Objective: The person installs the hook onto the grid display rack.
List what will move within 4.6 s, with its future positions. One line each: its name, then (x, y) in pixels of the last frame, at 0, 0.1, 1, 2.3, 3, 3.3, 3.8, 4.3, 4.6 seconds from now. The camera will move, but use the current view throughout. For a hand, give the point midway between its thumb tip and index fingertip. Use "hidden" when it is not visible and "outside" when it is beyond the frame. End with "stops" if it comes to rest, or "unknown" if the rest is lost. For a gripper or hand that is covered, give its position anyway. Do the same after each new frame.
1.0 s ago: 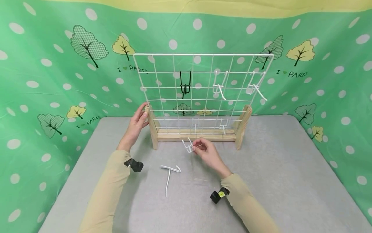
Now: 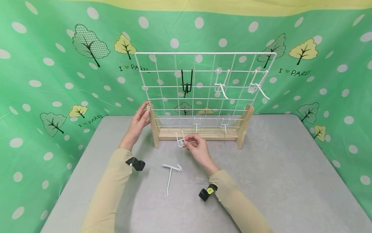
small white wire hook: (181, 141) (180, 140) (175, 130) (173, 123) stops
right hand: (182, 142) (181, 142) (175, 132) (173, 125) (174, 129) (176, 134) (175, 144) (177, 156) (179, 161)

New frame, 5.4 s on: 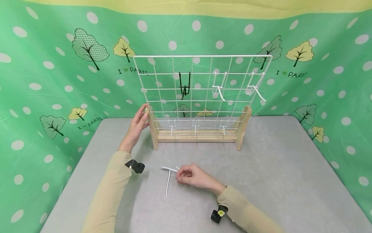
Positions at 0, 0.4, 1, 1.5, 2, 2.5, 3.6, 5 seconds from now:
large white wire hook: (170, 172) (170, 172) (170, 172) (170, 171) (171, 170) (172, 170) (180, 167) (177, 150)
right hand: (175, 182) (176, 186) (173, 183) (173, 178) (171, 177) (175, 172) (179, 164) (177, 147)

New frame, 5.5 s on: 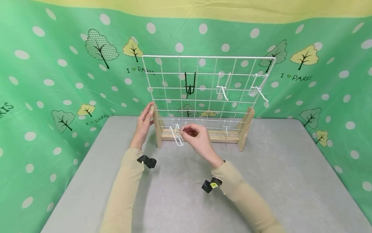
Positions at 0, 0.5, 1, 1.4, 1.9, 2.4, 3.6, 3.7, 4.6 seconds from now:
large white wire hook: (178, 135) (175, 124) (171, 116) (164, 113) (157, 106) (153, 90) (155, 83) (154, 85) (156, 86)
right hand: (179, 133) (176, 122) (172, 112) (164, 108) (156, 98) (152, 83) (151, 80) (150, 82) (153, 95)

